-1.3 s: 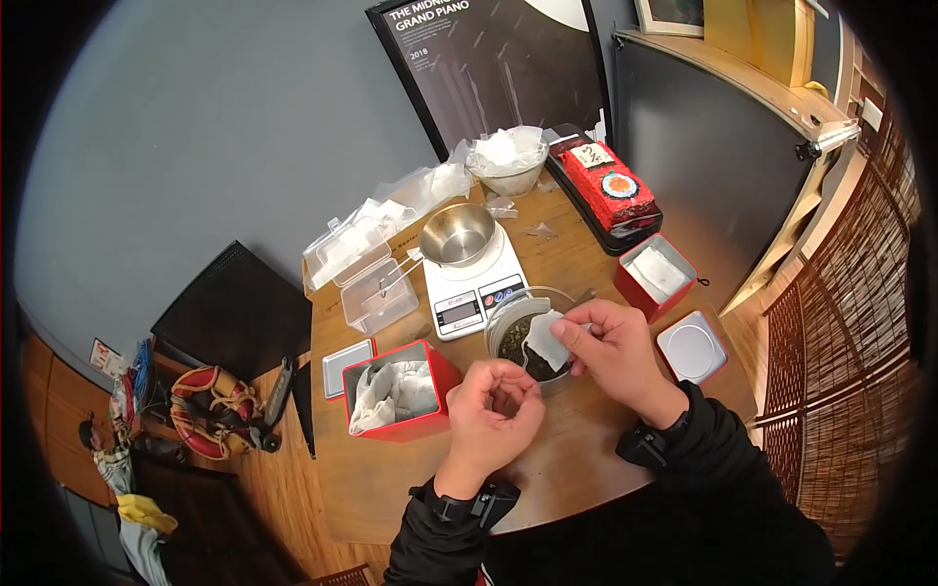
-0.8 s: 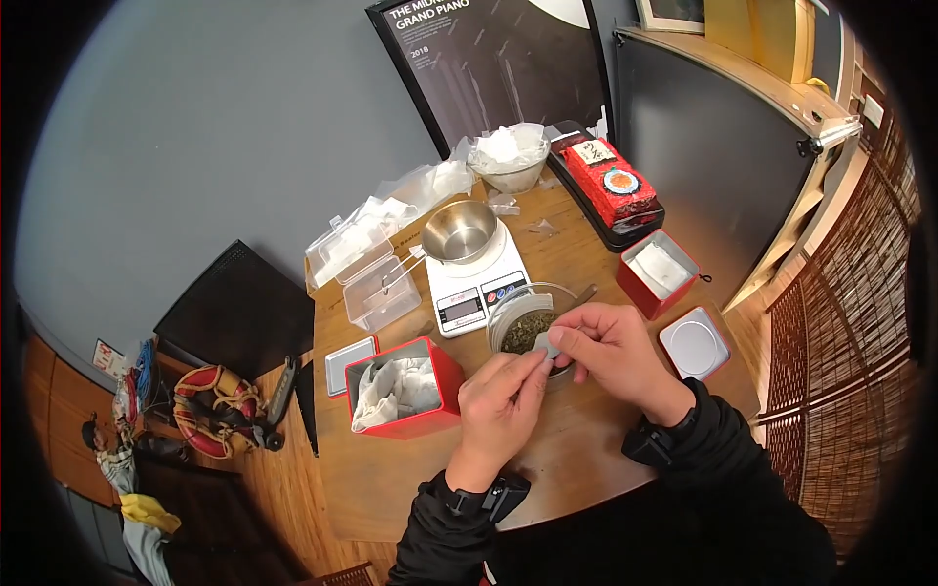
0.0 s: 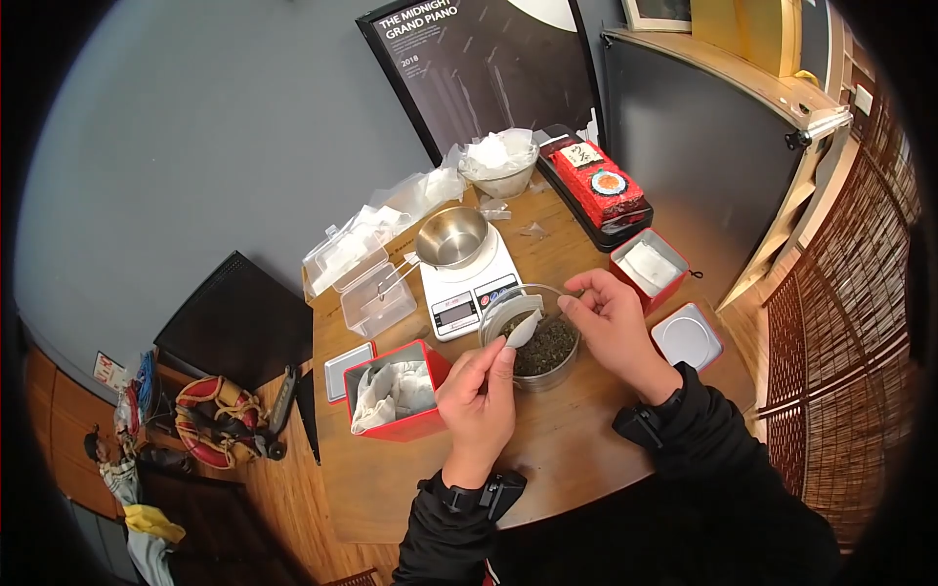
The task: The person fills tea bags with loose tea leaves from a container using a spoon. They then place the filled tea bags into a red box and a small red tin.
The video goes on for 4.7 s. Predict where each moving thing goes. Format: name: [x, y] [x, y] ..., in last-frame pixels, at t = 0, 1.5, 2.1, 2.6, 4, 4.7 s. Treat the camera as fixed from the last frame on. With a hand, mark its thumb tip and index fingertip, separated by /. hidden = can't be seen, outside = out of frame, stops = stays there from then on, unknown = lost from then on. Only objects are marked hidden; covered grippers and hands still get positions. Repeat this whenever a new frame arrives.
white drawstring tea bag: [523, 330] [523, 334] [526, 341] [550, 316] [547, 302] [544, 309]
left hand: [508, 352]/[502, 338] [501, 354]/[499, 340] [506, 355]/[502, 338] [491, 356]/[488, 333] [532, 362]/[523, 344] [533, 364]/[528, 341]
right hand: [563, 304]/[573, 287] [562, 338]/[550, 318] [549, 340]/[542, 328] [579, 296]/[575, 299] [583, 288]/[579, 292] [576, 297]/[567, 303]

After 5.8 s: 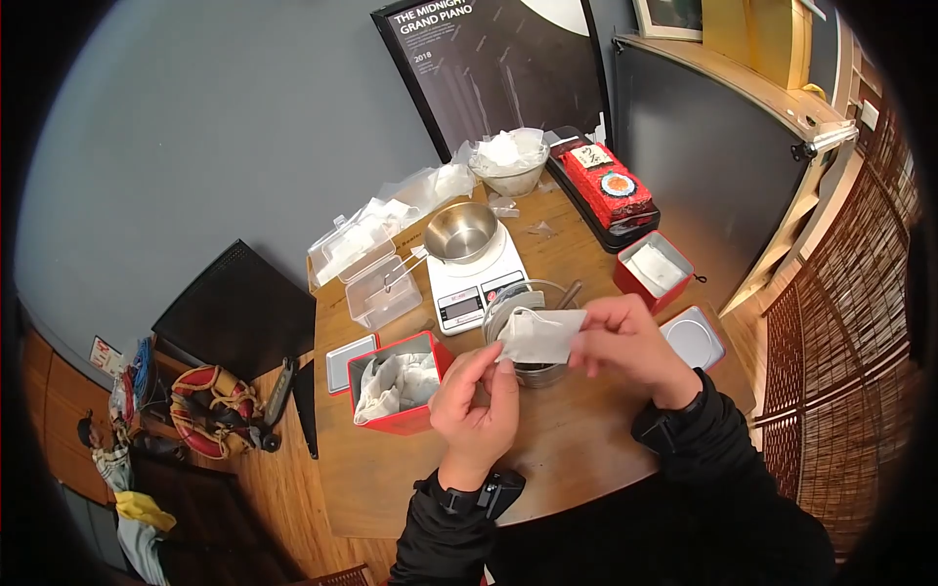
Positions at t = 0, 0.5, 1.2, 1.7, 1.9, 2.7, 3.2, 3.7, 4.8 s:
white drawstring tea bag: [539, 335] [537, 358] [554, 349] [546, 345] [544, 349] [550, 351] [551, 354] [566, 320] [651, 267]
left hand: [502, 362]/[494, 346] [509, 363]/[505, 340] [529, 370]/[519, 340] [524, 367]/[496, 331] [525, 369]/[499, 332] [523, 368]/[486, 337] [518, 367]/[481, 337] [512, 366]/[468, 335] [522, 367]/[502, 337]
right hand: [571, 342]/[564, 344] [568, 355]/[566, 353] [572, 337]/[569, 338] [570, 341]/[567, 340] [566, 345]/[563, 342] [567, 346]/[558, 339] [564, 345]/[566, 349] [587, 325]/[588, 330] [660, 261]/[674, 243]

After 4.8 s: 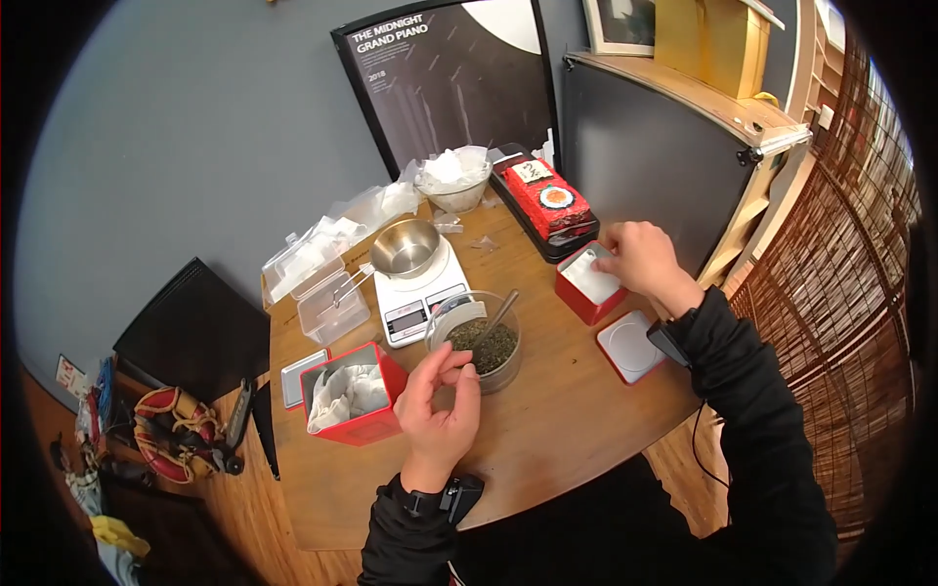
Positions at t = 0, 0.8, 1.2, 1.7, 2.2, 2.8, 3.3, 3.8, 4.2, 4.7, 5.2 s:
white drawstring tea bag: hidden hidden [327, 395] [323, 394] [335, 378] [480, 319] [494, 313] [483, 328] stops
left hand: [463, 372]/[441, 343] [450, 380]/[442, 369] [329, 393]/[318, 383] [319, 389]/[314, 383] [337, 361]/[337, 358] [470, 355]/[432, 305] [471, 359]/[454, 342] [473, 355]/[453, 328] [477, 355]/[461, 325] [480, 354]/[458, 327] [481, 354]/[454, 322]
right hand: [597, 268]/[612, 250] [599, 283]/[587, 268] [546, 326]/[545, 309] [484, 372]/[485, 359] [469, 378]/[463, 346] [513, 318]/[497, 315] [521, 306]/[516, 299] [499, 319]/[497, 308] stops

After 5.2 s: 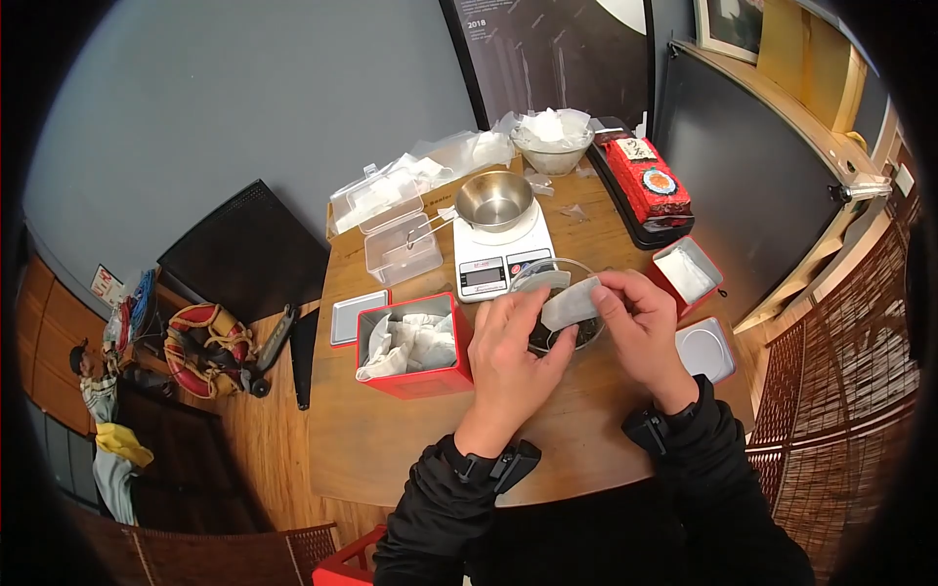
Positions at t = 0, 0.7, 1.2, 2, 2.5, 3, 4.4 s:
white drawstring tea bag: [570, 305] [568, 315] [566, 325] [571, 315] [570, 323] [560, 320] [578, 303]
left hand: [564, 330]/[547, 289] [563, 325]/[564, 295] [551, 314]/[551, 302] [552, 316]/[552, 303] [550, 315]/[546, 310] [539, 312]/[537, 309] [547, 353]/[555, 330]
right hand: [596, 292]/[592, 282] [577, 316]/[579, 300] [583, 310]/[586, 297] [583, 314]/[584, 305] [584, 316]/[586, 309] [606, 318]/[606, 291] [596, 338]/[594, 305]

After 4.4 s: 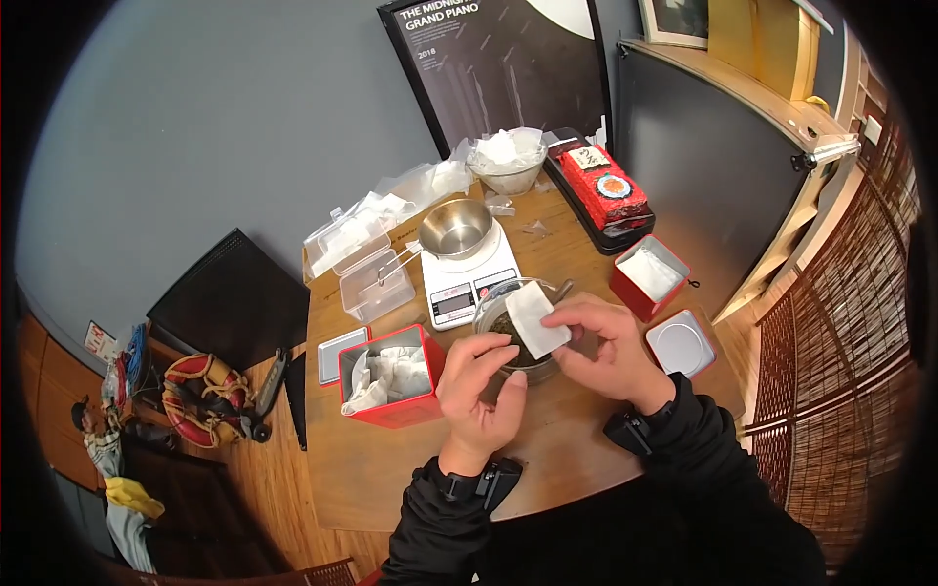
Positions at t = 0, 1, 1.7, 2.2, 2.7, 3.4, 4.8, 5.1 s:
white drawstring tea bag: [536, 319] [644, 267] [644, 268] [648, 270] stops
white drawstring tea bag: hidden hidden hidden hidden [369, 385] [367, 379] [554, 301] [552, 311]
left hand: [511, 370]/[515, 348] [517, 366]/[509, 345] [517, 366]/[509, 348] [484, 385]/[482, 386] [374, 395]/[368, 373] [341, 362]/[342, 360] [524, 342]/[492, 302] [526, 344]/[507, 305]
right hand: [559, 349]/[551, 319] [656, 281]/[649, 275] [656, 280]/[647, 268] [575, 291]/[574, 282] [522, 310]/[521, 305] [533, 313]/[532, 308] [582, 280]/[579, 283] [573, 284]/[572, 289]

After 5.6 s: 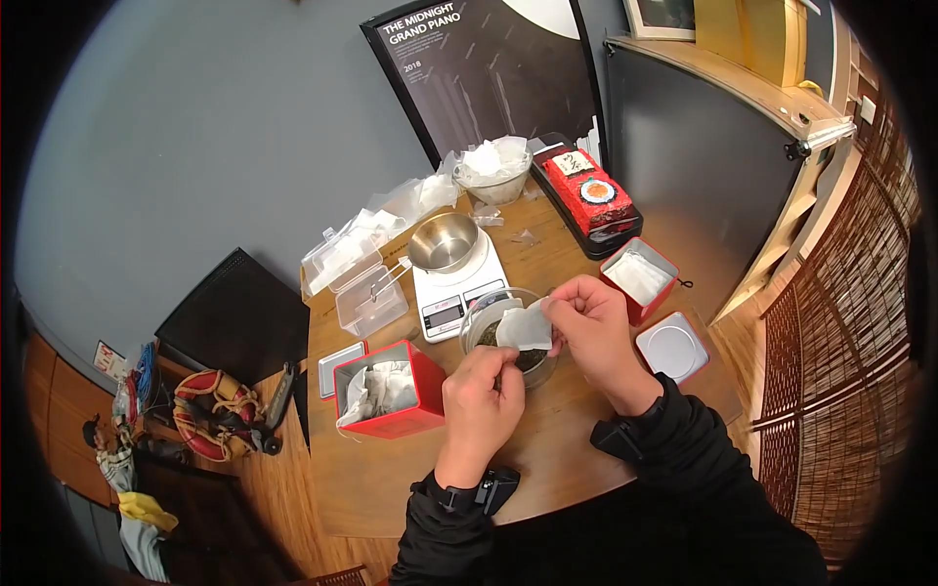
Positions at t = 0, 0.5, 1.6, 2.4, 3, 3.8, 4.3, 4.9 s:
white drawstring tea bag: [523, 328] [526, 320] [516, 341] [510, 334] [516, 331] [511, 336] [518, 341] [512, 352]
left hand: [508, 361]/[512, 353] [504, 364]/[503, 361] [505, 359]/[498, 354] [492, 356]/[489, 351] [496, 358]/[492, 351] [493, 355]/[492, 349] [496, 355]/[493, 344] [480, 357]/[479, 342]

